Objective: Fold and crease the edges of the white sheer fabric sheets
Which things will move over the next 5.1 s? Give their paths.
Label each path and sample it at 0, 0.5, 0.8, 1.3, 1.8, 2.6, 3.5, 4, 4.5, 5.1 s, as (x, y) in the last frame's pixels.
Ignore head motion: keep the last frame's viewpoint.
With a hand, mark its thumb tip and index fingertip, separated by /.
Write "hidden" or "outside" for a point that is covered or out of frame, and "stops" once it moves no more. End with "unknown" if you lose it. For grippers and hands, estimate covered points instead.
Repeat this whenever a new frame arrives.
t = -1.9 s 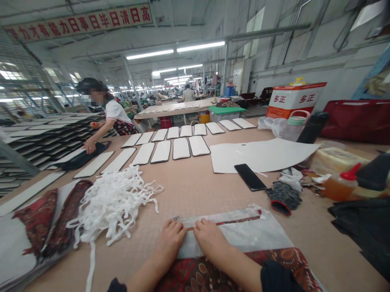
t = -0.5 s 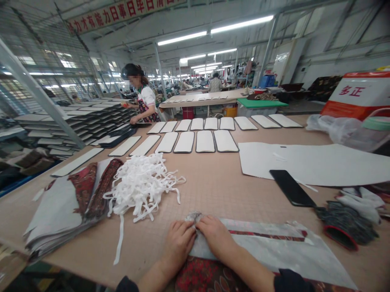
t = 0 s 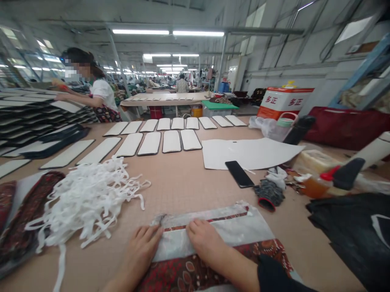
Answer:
white-backed floral fabric sheet: (210, 231) (210, 234) (211, 234) (211, 233) (211, 233) (211, 233) (204, 232) (206, 233) (204, 231) (202, 231)
left hand: (156, 240)/(163, 230) (151, 237)/(152, 229) (156, 239)/(153, 235) (153, 237)/(155, 231) (153, 239)/(155, 237) (154, 242)/(159, 233) (158, 233)/(165, 231) (180, 228)/(183, 224) (217, 240)/(219, 232) (219, 245)/(219, 229)
right hand: (189, 240)/(187, 236) (172, 231)/(169, 229) (171, 238)/(168, 236) (169, 232)/(160, 226) (161, 227)/(156, 232) (159, 224)/(158, 225) (226, 223)/(223, 225) (229, 219)/(225, 221) (217, 219)/(216, 221) (217, 215)/(215, 216)

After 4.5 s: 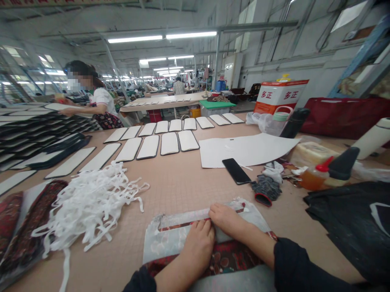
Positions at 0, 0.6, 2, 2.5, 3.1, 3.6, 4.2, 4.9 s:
white-backed floral fabric sheet: (201, 230) (199, 230) (204, 228) (205, 229) (208, 239) (211, 268) (205, 265) (205, 265)
left hand: (214, 238)/(215, 229) (216, 242)/(216, 227) (205, 223)/(206, 223) (196, 229)/(197, 229) (180, 232)/(186, 227) (179, 280)/(182, 277) (130, 208)/(136, 202) (113, 212)/(110, 201)
right hand: (214, 217)/(213, 219) (213, 213)/(212, 215) (216, 227)/(212, 224) (226, 226)/(221, 225) (238, 230)/(231, 229) (242, 267)/(237, 261) (204, 246)/(199, 244) (141, 200)/(137, 199)

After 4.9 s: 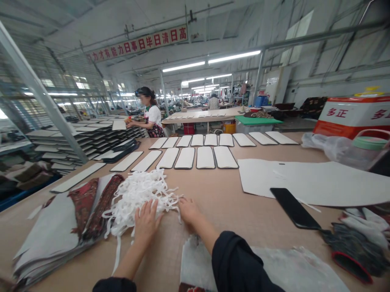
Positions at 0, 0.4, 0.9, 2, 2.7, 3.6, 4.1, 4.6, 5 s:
narrow white tape strip: (177, 203) (228, 198) (247, 254) (240, 253) (243, 260) (241, 255) (244, 254) (248, 253) (243, 254)
left hand: (159, 213)/(157, 201) (157, 214)/(157, 203) (248, 242)/(257, 252) (195, 247)/(195, 253) (197, 249)/(197, 246) (197, 248)/(199, 245) (204, 256)/(221, 248) (239, 261)/(247, 256) (260, 268)/(263, 268)
right hand: (182, 209)/(178, 206) (244, 202)/(244, 208) (257, 263)/(261, 261) (293, 266)/(287, 265) (295, 263)/(292, 266) (292, 264)/(289, 264) (295, 264)/(291, 265) (294, 261)/(290, 263) (317, 264)/(308, 261)

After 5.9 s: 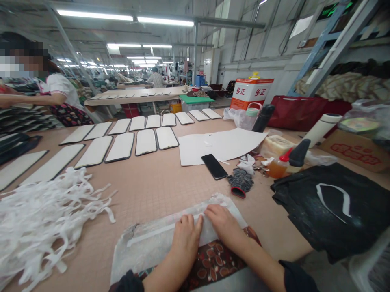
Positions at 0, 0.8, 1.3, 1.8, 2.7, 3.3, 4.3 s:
white-backed floral fabric sheet: (189, 228) (189, 228) (181, 225) (185, 223) (185, 223) (183, 224) (186, 232)
narrow white tape strip: (175, 225) (183, 222) (175, 221) (175, 221) (175, 221) (175, 221) hidden
left hand: (194, 228)/(201, 217) (150, 236)/(153, 240) (224, 206)/(219, 204) (222, 205)/(223, 205) (222, 207)/(224, 202) (217, 206)/(217, 206) (151, 246)/(158, 244)
right hand: (215, 214)/(210, 214) (230, 207)/(228, 208) (232, 206)/(231, 203) (229, 199)/(227, 200) (225, 197)/(224, 197) (226, 200)/(220, 200) (227, 215)/(217, 211)

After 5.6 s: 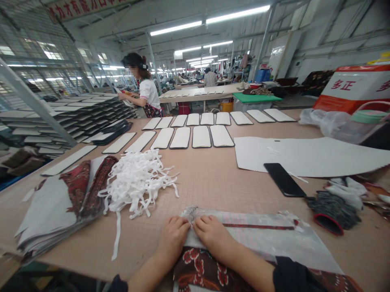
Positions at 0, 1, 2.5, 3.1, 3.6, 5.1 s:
white-backed floral fabric sheet: (243, 238) (244, 234) (244, 235) (232, 233) (234, 231) hidden
left hand: (188, 228)/(192, 227) (186, 225)/(186, 223) (187, 227)/(192, 219) (186, 220)/(195, 218) (218, 222)/(221, 215) unknown
right hand: (197, 235)/(194, 230) (205, 224)/(201, 224) (194, 215)/(192, 218) (238, 229)/(236, 227) (292, 240)/(286, 235) unknown

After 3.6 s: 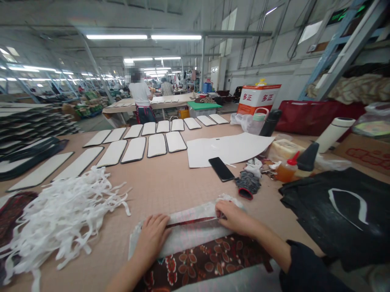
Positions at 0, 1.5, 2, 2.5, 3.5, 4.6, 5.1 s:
white-backed floral fabric sheet: (194, 230) hidden hidden (205, 251) (223, 255) stops
white-backed floral fabric sheet: hidden hidden hidden (183, 222) (200, 219) (211, 227) (212, 224)

